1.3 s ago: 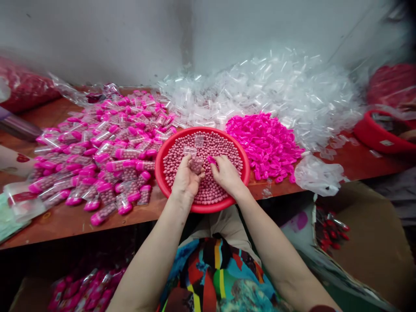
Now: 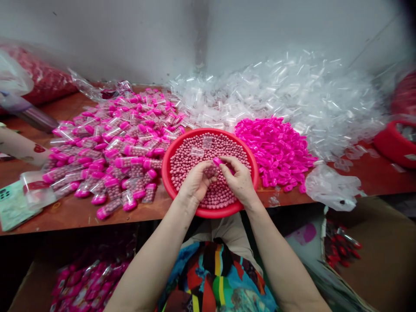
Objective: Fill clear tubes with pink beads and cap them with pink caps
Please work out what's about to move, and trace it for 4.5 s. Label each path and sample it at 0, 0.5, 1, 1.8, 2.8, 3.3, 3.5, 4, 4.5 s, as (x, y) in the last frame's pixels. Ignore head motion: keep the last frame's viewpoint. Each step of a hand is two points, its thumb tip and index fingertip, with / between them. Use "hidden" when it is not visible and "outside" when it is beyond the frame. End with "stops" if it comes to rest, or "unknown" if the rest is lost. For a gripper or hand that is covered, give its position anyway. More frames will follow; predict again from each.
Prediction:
clear tube filled with pink beads: (211, 171) (212, 171) (218, 170) (213, 170) (216, 170) (218, 175) (206, 168) hidden hidden
pink cap: (217, 162) (216, 162) (222, 161) (217, 162) (222, 162) (218, 166) (205, 160) hidden hidden
empty clear tube: (197, 152) (197, 152) (197, 152) (197, 152) (197, 152) (197, 152) (197, 152) (200, 157) (203, 162)
left hand: (214, 164)/(213, 162) (220, 165)/(216, 162) (224, 166)/(219, 161) (221, 164)/(214, 163) (223, 163)/(221, 159) (225, 168)/(225, 167) (210, 159)/(209, 158) (186, 150)/(185, 146) (189, 155)/(187, 152)
right hand: (221, 164)/(218, 159) (222, 165)/(215, 163) (229, 162)/(225, 161) (223, 165)/(216, 165) (236, 146)/(224, 136) (211, 179)/(215, 160) (200, 176)/(201, 153) (201, 161)/(199, 156) (199, 168)/(199, 160)

